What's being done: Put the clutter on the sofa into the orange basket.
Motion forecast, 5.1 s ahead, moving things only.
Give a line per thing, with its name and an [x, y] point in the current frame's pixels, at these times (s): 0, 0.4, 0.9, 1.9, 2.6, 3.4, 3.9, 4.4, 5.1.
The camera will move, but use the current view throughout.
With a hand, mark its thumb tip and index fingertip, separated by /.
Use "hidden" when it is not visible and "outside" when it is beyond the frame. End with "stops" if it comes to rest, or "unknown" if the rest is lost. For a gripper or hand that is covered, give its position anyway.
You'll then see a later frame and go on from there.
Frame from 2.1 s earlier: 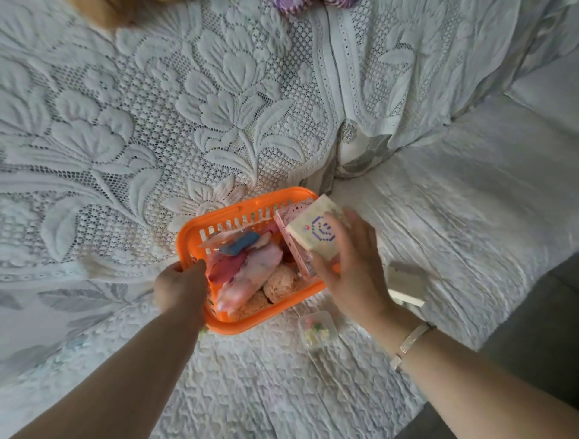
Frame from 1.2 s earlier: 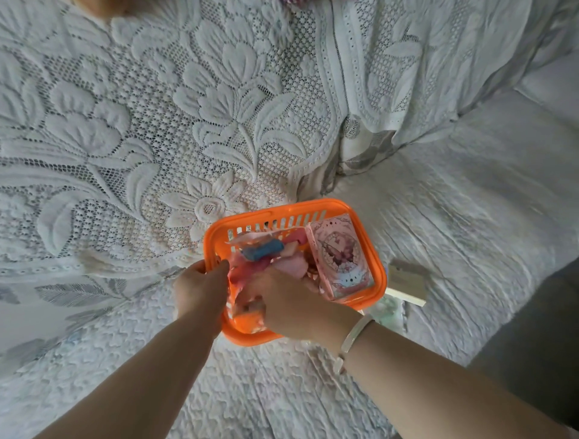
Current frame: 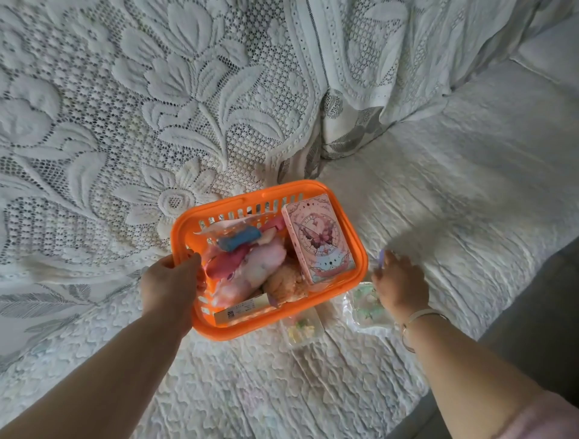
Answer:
orange plastic basket: [269, 260] [257, 260] [254, 265] [256, 262] [245, 259] [240, 272] [219, 278] [192, 287] [164, 299]
small cream box with purple end: [384, 261] [402, 195] [325, 242] [213, 310] stops
white frilly case with green decoration: [368, 307] [368, 307] [368, 307] [368, 307] [398, 264] [156, 307] [87, 355] stops
small clear box of colorful bits: [301, 329] [301, 329] [301, 329] [301, 329] [301, 329] [301, 329] [301, 329] [301, 329] [315, 318]
left hand: [198, 258]/[204, 266] [186, 267]/[192, 274] [175, 274]/[181, 280] [184, 265]/[191, 271] [175, 269]/[182, 276] [148, 273]/[159, 281] [125, 282]/[136, 289] [101, 299]/[111, 306] [72, 322]/[85, 325]
right hand: [376, 266]/[385, 259] [404, 204]/[410, 194] [175, 323]/[183, 307] [360, 277]/[385, 245] [386, 279]/[417, 241] [152, 315]/[169, 270] [185, 251]/[174, 190] [317, 223]/[339, 182] [310, 331]/[314, 290]

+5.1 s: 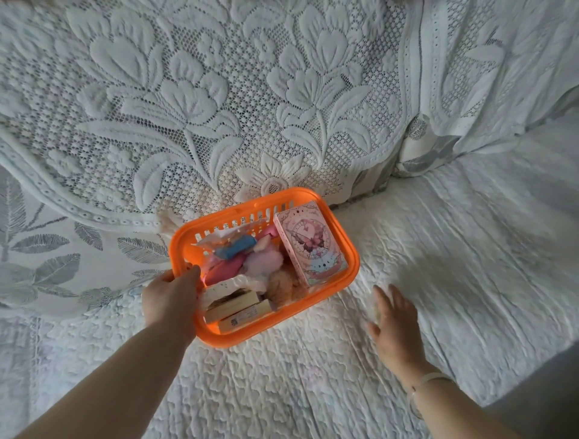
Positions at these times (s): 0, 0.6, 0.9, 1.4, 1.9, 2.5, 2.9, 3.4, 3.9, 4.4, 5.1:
orange plastic basket: [264, 266] [276, 268] [275, 270] [237, 279] [177, 303] [188, 300] [201, 301] [254, 303] [225, 290] [204, 287] [204, 293]
small clear box of colorful bits: [373, 317] [293, 269] [282, 294] [255, 304] [216, 312] stops
small pink and teal toy: hidden hidden hidden hidden [303, 288] [327, 251] [335, 234] [164, 306] [150, 292] stops
small clear packet with brown item: hidden hidden hidden hidden [298, 244] [298, 244] [298, 244] [298, 244] [298, 244] [298, 244] [329, 214]
left hand: [196, 268]/[204, 273] [207, 263]/[214, 267] [201, 264]/[209, 268] [158, 288]/[167, 294] [91, 323]/[99, 328] [115, 314]/[116, 319] [125, 311]/[128, 317] [174, 313]/[182, 309] [155, 305]/[154, 296] [139, 297]/[135, 288] [139, 305]/[135, 290]
right hand: [368, 327]/[376, 291] [300, 288]/[270, 223] [300, 309]/[247, 254] [231, 348]/[231, 278] [261, 217]/[285, 170] [318, 269]/[319, 248] [333, 257]/[323, 235] [216, 305]/[173, 304] [336, 216]/[320, 185] [281, 260]/[287, 226] [332, 235]/[322, 230]

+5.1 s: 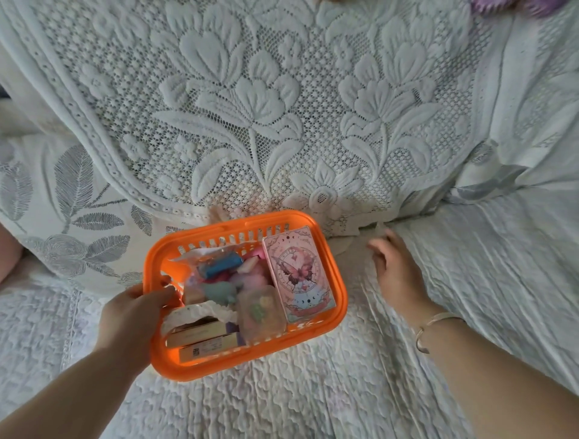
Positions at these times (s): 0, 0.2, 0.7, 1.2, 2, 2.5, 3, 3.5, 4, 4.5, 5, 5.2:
orange plastic basket: [245, 295] [269, 307] [358, 314] [442, 313] outside hidden hidden outside [384, 275] [192, 308] [133, 341] [137, 338]
small clear packet with brown item: [380, 232] [400, 210] [360, 263] outside hidden hidden hidden hidden hidden hidden hidden hidden
left hand: [183, 297]/[182, 282] [197, 303]/[199, 295] [274, 302]/[282, 298] [352, 287]/[361, 284] outside unknown
right hand: [379, 255]/[369, 248] [394, 238]/[382, 228] [355, 302]/[332, 258] [489, 304]/[452, 253] outside unknown

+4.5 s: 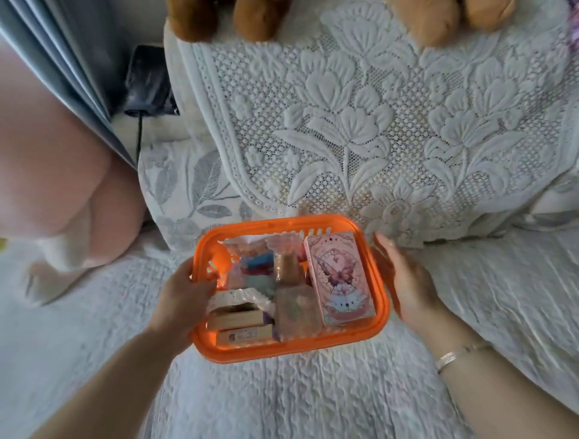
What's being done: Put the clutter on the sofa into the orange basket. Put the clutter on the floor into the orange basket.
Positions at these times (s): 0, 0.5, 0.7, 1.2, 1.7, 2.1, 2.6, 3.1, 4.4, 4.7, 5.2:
orange plastic basket: [290, 288] [238, 308] [242, 306] [305, 294] [469, 280] outside hidden hidden hidden hidden hidden
green hair clip with pink plush: hidden [348, 274] [347, 271] [346, 214] [413, 214] hidden hidden hidden hidden hidden hidden
left hand: [219, 279]/[223, 263] [174, 301]/[177, 285] [180, 298]/[181, 283] [239, 283]/[244, 260] [370, 254]/[384, 226] [547, 201]/[559, 172] unknown
right hand: [383, 240]/[367, 234] [320, 297]/[325, 269] [336, 297]/[327, 276] [352, 255]/[325, 233] [451, 236]/[407, 218] outside unknown

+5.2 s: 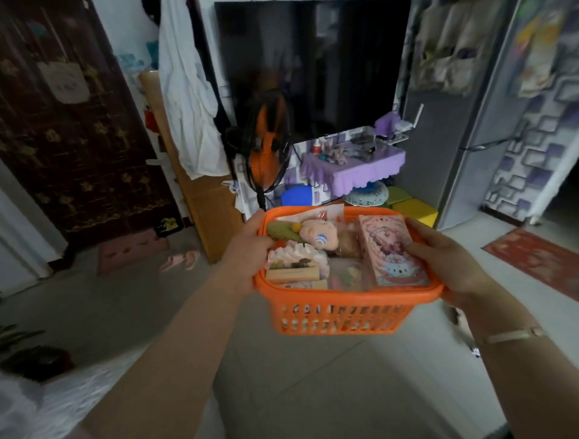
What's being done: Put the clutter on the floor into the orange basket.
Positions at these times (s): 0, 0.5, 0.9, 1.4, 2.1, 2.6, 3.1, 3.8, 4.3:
orange plastic basket: [348, 267] [372, 229] [427, 196] [477, 163] [503, 153] [512, 185] [482, 239] [456, 264] [450, 268]
left hand: [274, 246]/[287, 219] [316, 205]/[328, 182] [380, 174]/[392, 158] [438, 143]/[451, 132] [478, 137]/[490, 127] [487, 177]/[492, 175] [464, 228]/[470, 225] [441, 255]/[446, 252] [437, 259]/[442, 255]
right hand: [401, 242]/[395, 220] [423, 213]/[421, 197] [474, 185]/[474, 176] [522, 150]/[528, 143] [536, 148]/[547, 143] [537, 176]/[557, 186] [503, 240]/[522, 245] [471, 284]/[482, 288] [460, 320]/[466, 309]

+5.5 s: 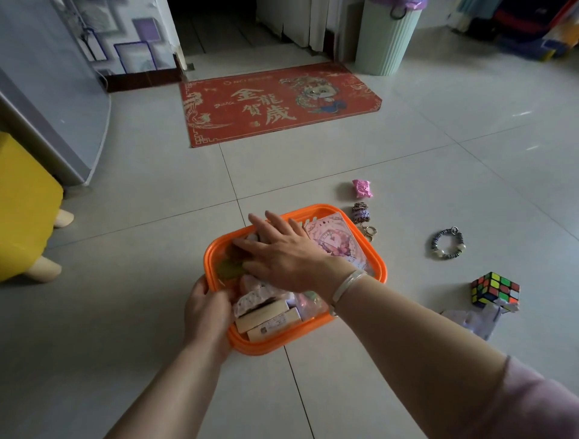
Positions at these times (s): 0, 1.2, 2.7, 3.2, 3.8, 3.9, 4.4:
orange plastic basket: [294, 279] [251, 246] [273, 233] [275, 230] [276, 228] [278, 227] [289, 212]
brown hair clip with beige plush: [252, 240] [252, 201] stops
red doll keychain: hidden [359, 222] [297, 198] stops
brown and purple beaded trinket: [360, 213] [360, 213] [357, 210] [367, 171] [270, 221] [274, 220] [290, 209]
left hand: [235, 292]/[234, 268] [209, 271]/[199, 249] [233, 263]/[232, 246] [237, 262]/[229, 245] [243, 258]/[233, 239] [245, 258]/[235, 239] [255, 241]/[247, 227]
right hand: [245, 261]/[235, 233] [368, 226]/[361, 205] [360, 226]/[349, 220] [362, 192]/[356, 169] [286, 239]/[262, 218] [285, 239]/[266, 217] [359, 205]/[359, 180]

